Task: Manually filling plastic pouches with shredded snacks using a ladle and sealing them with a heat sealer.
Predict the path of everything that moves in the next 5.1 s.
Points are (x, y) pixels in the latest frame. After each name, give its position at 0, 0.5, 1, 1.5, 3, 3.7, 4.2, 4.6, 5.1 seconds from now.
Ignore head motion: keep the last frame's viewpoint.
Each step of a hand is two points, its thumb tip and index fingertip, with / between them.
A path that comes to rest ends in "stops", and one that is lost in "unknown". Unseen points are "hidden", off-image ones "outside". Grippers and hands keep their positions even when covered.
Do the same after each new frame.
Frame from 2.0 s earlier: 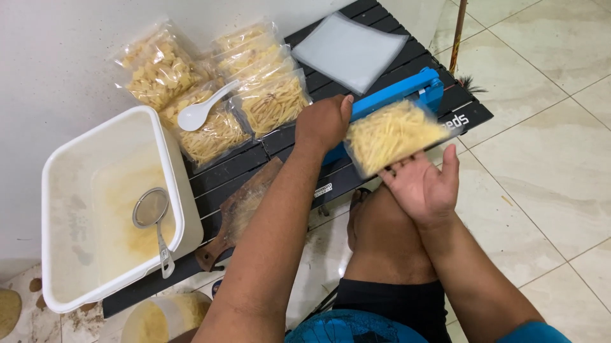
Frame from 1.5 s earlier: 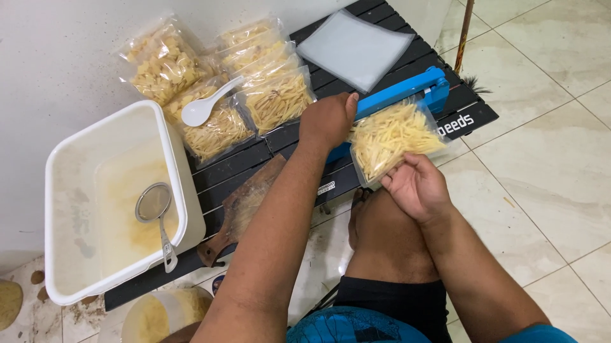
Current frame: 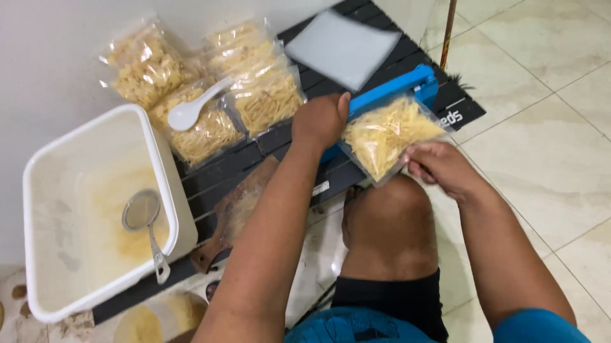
right hand: (412, 152)/(405, 162) (415, 144)/(408, 156) (410, 148)/(404, 157) (413, 149)/(403, 154) (420, 139)/(381, 125) (420, 136)/(378, 123) (405, 139)/(376, 125) (418, 136)/(383, 120) (430, 139)/(395, 125)

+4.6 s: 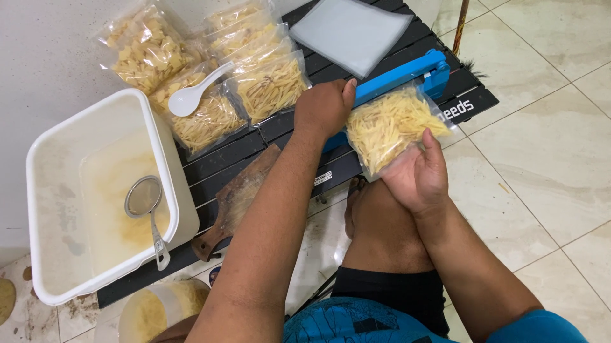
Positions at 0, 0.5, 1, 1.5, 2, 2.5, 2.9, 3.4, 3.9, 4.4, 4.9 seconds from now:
right hand: (432, 123)/(394, 106) (444, 128)/(407, 111) (460, 131)/(415, 121) (458, 128)/(413, 123) (448, 128)/(407, 113) (451, 129)/(408, 114) (449, 127)/(407, 111) (447, 125)/(407, 108) (449, 127)/(408, 108) (450, 127)/(412, 113) (450, 117)/(406, 108)

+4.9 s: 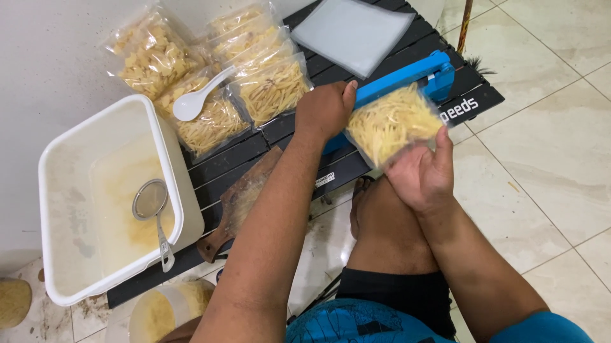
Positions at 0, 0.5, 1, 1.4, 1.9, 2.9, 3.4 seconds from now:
right hand: (453, 117)/(408, 109) (447, 120)/(395, 107) (446, 122)/(381, 118) (448, 124)/(380, 117) (434, 131)/(387, 117) (478, 133)/(412, 110) (454, 126)/(406, 110)

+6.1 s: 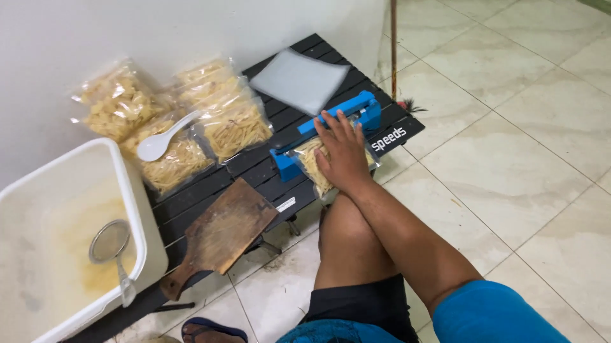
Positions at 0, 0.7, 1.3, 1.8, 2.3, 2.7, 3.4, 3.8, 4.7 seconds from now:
clear pouch of shredded yellow snack: (327, 162) (327, 159) (335, 151) (339, 152) (337, 157) (338, 157) (332, 161) stops
left hand: outside/(323, 331) (292, 163)/(293, 133) (287, 162)/(292, 131) (287, 165)/(292, 132) (286, 166)/(295, 136) (285, 168)/(293, 138) (279, 169)/(291, 138) stops
right hand: (317, 151)/(314, 121) (324, 151)/(315, 123) (389, 137)/(339, 143) (399, 139)/(352, 137) (385, 147)/(351, 146) (376, 153)/(345, 149) (373, 147)/(337, 141) (362, 150)/(336, 140) (353, 152)/(326, 145)

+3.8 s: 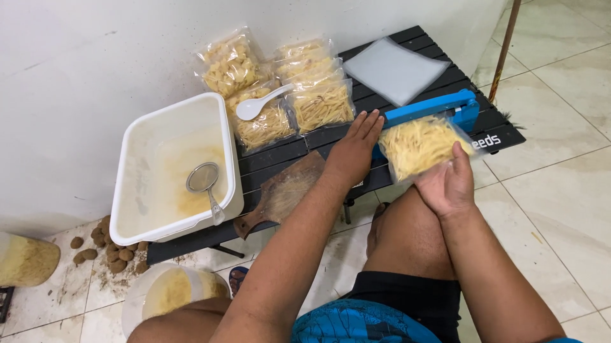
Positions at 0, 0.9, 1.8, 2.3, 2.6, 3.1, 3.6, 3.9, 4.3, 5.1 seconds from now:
clear pouch of shredded yellow snack: (423, 146) (424, 144) (430, 136) (426, 140) (428, 142) (433, 139) (431, 137) (423, 142) (435, 117) (430, 140)
right hand: (462, 140)/(431, 127) (452, 140)/(420, 130) (453, 141)/(424, 133) (483, 145)/(447, 137) (492, 141)/(445, 130) (483, 139)/(444, 135) (477, 140)/(441, 132) (460, 143)/(443, 138) (479, 144)/(440, 136) (494, 144)/(443, 144)

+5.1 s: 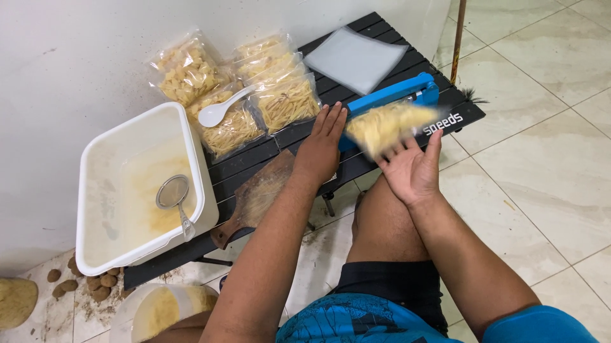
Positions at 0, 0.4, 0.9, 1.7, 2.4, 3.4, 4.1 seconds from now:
right hand: (449, 125)/(404, 131) (452, 130)/(401, 117) (457, 133)/(410, 128) (457, 134)/(408, 124) (454, 136)/(407, 122) (454, 135)/(406, 123) (455, 133)/(411, 124)

